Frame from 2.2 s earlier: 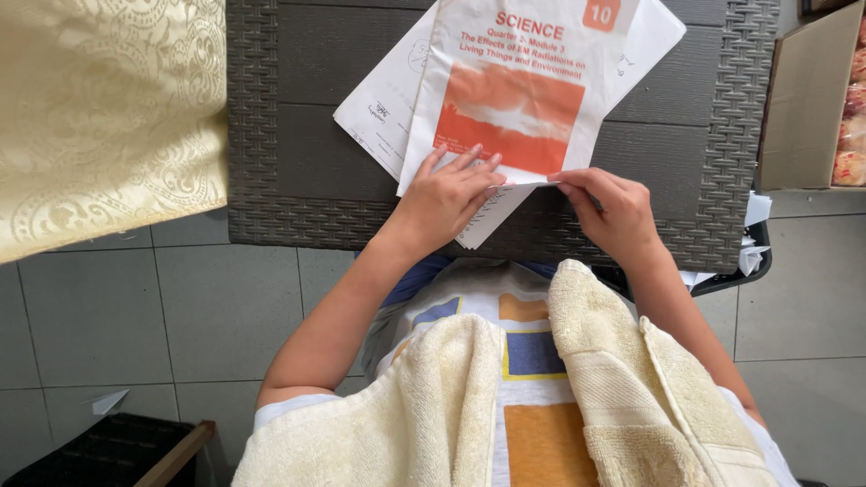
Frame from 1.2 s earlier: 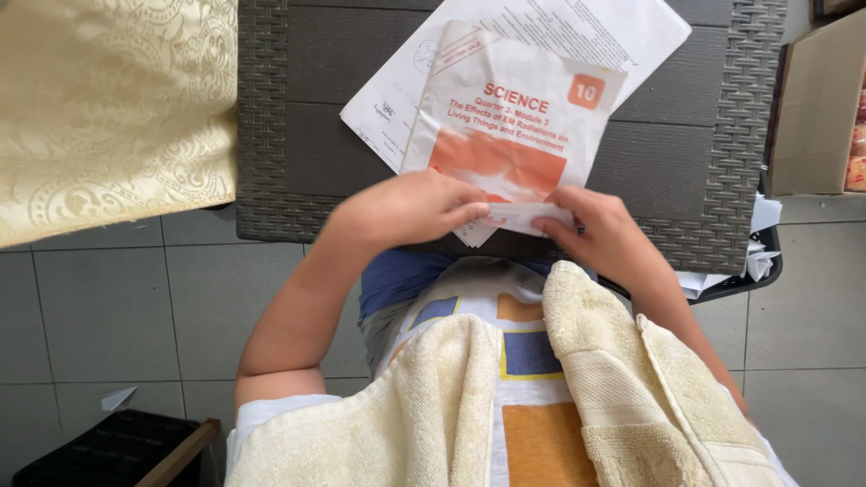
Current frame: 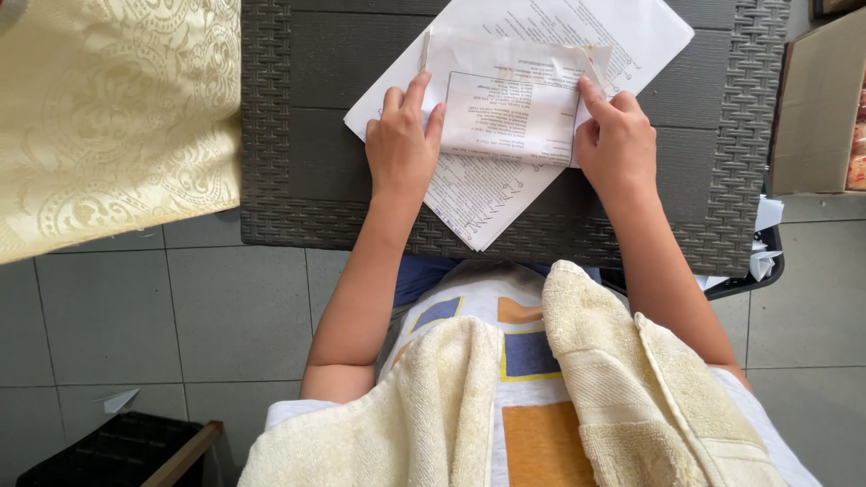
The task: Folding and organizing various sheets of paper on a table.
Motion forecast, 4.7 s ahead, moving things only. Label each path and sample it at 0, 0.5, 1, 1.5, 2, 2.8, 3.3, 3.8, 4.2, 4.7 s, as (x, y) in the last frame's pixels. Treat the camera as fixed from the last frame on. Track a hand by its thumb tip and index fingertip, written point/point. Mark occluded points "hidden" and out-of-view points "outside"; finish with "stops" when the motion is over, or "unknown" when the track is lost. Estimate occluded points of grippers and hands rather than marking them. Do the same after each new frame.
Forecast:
science module cover sheet with orange print: (509, 103) (512, 103) (509, 102) (506, 135) (503, 182) (540, 83) (533, 84) (535, 85) (532, 89) (540, 90)
left hand: (441, 106)/(425, 75) (444, 113)/(429, 83) (441, 120)/(426, 87) (444, 132)/(423, 83) (481, 82)/(487, 92) (519, 53)/(539, 39) (500, 168)/(486, 45) (496, 92)/(485, 24) (506, 143)/(501, 68) (512, 196)/(490, 70)
right hand: (595, 122)/(583, 81) (595, 119)/(588, 73) (588, 90)/(577, 60) (484, 65)/(493, 61) (543, 127)/(536, 130) (593, 29)/(601, 66) (592, 40)/(593, 73) (592, 41)/(594, 72) (591, 41)/(595, 72) (601, 35)/(611, 76)

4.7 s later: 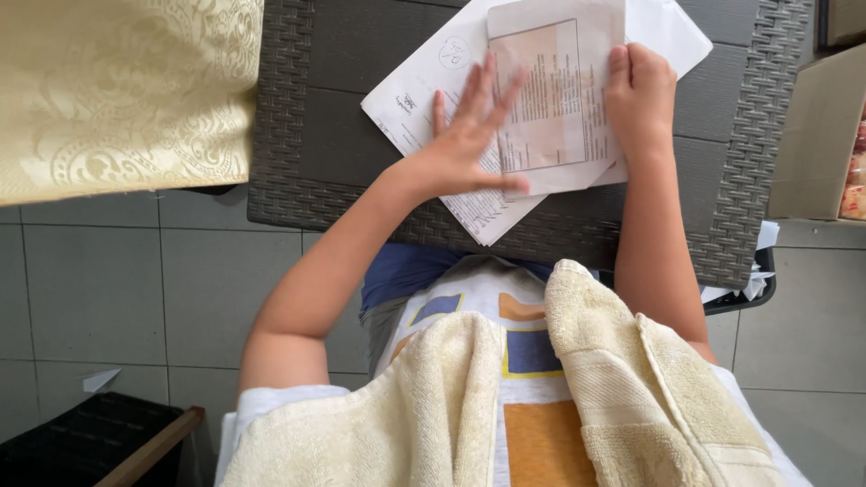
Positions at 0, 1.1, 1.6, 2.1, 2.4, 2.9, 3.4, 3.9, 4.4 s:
science module cover sheet with orange print: (558, 97) (577, 148) (530, 162) (538, 160) (553, 130) (547, 130) (534, 128) (534, 138) (534, 144)
left hand: (525, 198)/(512, 74) (487, 214)/(490, 220) (453, 229)/(477, 190) (472, 198)/(490, 165) (497, 151)/(482, 149) (498, 132)/(494, 99) (496, 132)/(489, 100) (493, 134)/(489, 100) (482, 119)/(473, 93)
right hand: (619, 50)/(626, 90) (646, 151)/(639, 157) (573, 224)/(552, 202) (578, 222)/(564, 195) (591, 168)/(602, 194) (596, 155)/(619, 103) (574, 102)/(565, 76) (509, 81)/(511, 80) (577, 67)/(581, 75)

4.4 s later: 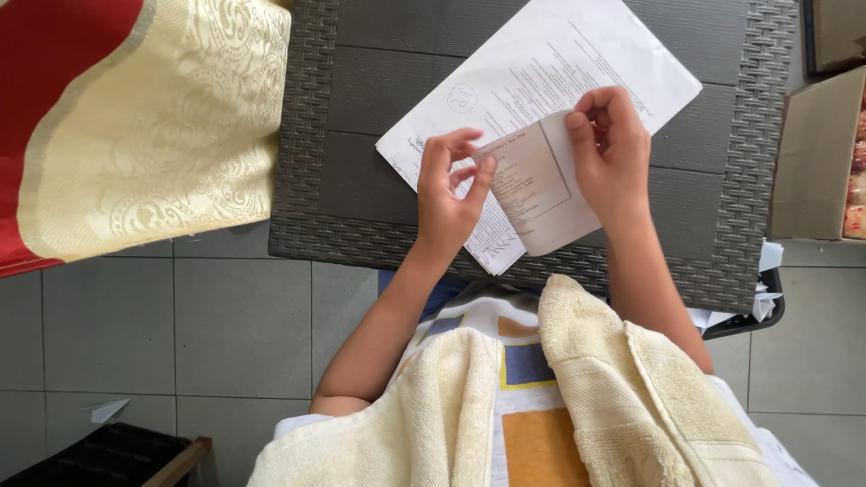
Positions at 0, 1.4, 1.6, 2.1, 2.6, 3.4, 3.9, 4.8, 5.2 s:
science module cover sheet with orange print: (539, 183) (539, 209) (555, 203) (547, 174) (543, 174) (548, 175) (547, 174) (537, 194) (538, 186)
left hand: (490, 161)/(481, 138) (518, 179)/(494, 137) (537, 202)/(539, 167) (521, 190)/(530, 138) (521, 230)/(515, 126) (511, 231)/(516, 133) (519, 168)/(516, 134) (504, 197)/(509, 129) (502, 197)/(511, 141)
right hand: (576, 113)/(580, 119) (594, 172)/(582, 203) (614, 164)/(598, 195) (587, 126)/(603, 162) (567, 136)/(563, 116) (572, 128)/(557, 114) (573, 123)/(556, 114) (525, 200)/(509, 171) (520, 205)/(503, 174)

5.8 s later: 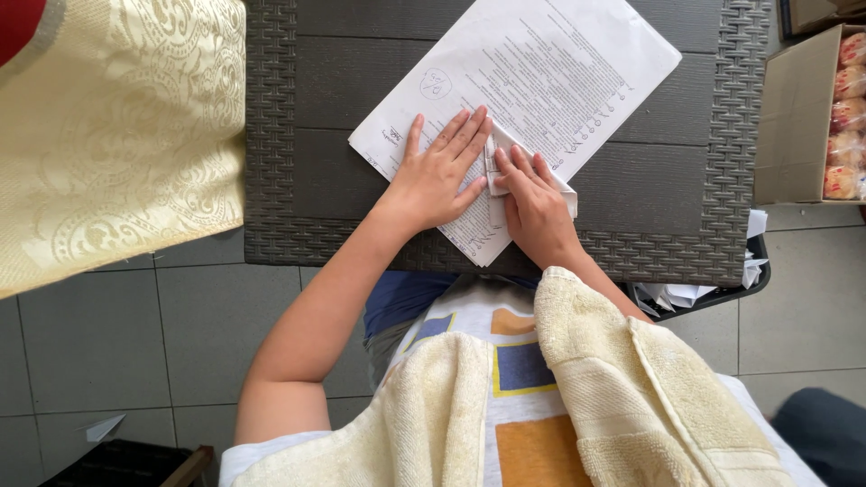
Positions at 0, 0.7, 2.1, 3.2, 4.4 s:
left hand: (485, 182)/(492, 124) (491, 173)/(496, 120) (502, 182)/(499, 125) (484, 163)/(493, 124) (483, 154)/(494, 121)
right hand: (506, 188)/(499, 183) (511, 197)/(494, 178) (558, 172)/(571, 161) (505, 211)/(491, 173) (497, 231)/(485, 183)

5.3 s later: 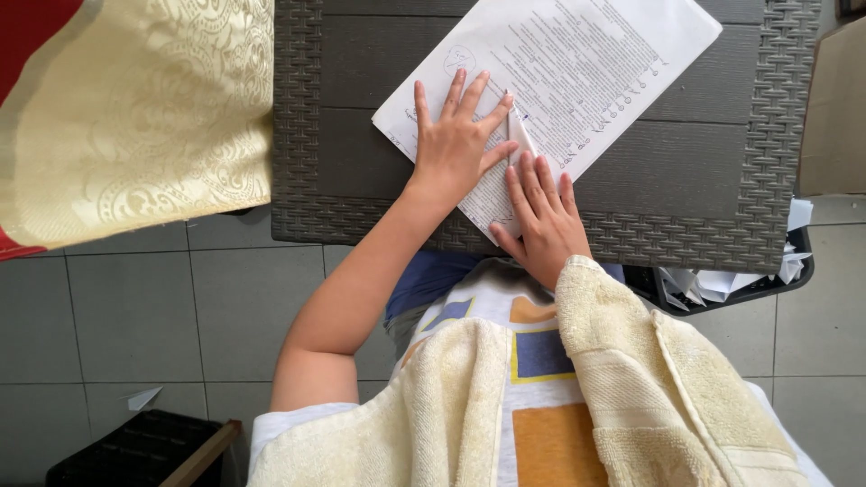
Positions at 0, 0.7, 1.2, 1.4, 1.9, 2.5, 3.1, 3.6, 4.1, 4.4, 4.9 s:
science module cover sheet with orange print: (525, 152) (520, 152) (530, 174) (531, 169) (532, 173) (666, 251) hidden hidden hidden hidden hidden
red and gold patterned curtain: (133, 115) (133, 115) (133, 115) (133, 115) (133, 115) (133, 115) (133, 115) outside outside outside outside
left hand: (518, 144)/(510, 95) (517, 142)/(506, 94) (534, 135)/(511, 96) (531, 117)/(514, 76) (516, 80)/(500, 35) (552, 102)/(545, 80) (460, 120)/(446, 91) (84, 112)/outside outside outside outside
right hand: (493, 225)/(510, 169) (492, 180)/(514, 126) (527, 236)/(551, 185) (527, 239)/(551, 188) (530, 237)/(543, 194) (700, 282)/(693, 267) (705, 284)/(717, 296) outside (508, 204)/(499, 161) (505, 221)/(503, 161) (514, 246)/(514, 178)

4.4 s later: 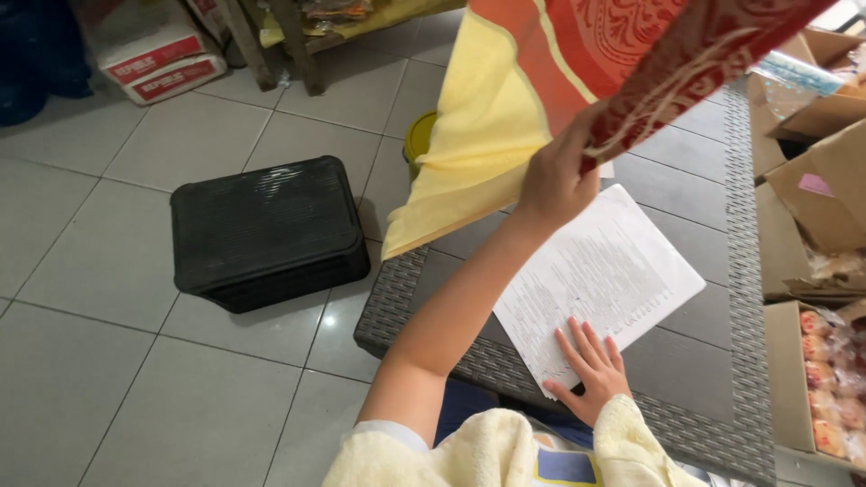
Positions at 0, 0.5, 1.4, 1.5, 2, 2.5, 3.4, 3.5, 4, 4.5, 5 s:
white printed worksheet with handwritten marks: (595, 281) (595, 281) (597, 277) (598, 270) (550, 290) (582, 311) (589, 321) stops
red and gold patterned curtain: (568, 88) (577, 100) (345, 148) (326, 187) (429, 193) stops
left hand: (586, 161)/(609, 106) (627, 174)/(654, 128) (441, 217)/(370, 220) (433, 296)/(370, 322) (478, 319)/(484, 292) (566, 310)/(563, 268) (610, 343)/(612, 309) (611, 343)/(612, 308) (612, 342)/(614, 308) (590, 311)/(597, 286) (558, 384)/(555, 313)
right hand: (548, 383)/(557, 331) (550, 409)/(562, 348) (579, 352)/(592, 362) (580, 343)/(590, 352) (555, 359)/(556, 321) (657, 329)/(666, 302) (688, 330)/(675, 305) (687, 330)/(675, 306) (684, 330)/(674, 305) (622, 348)/(635, 316) (623, 348)/(635, 316)

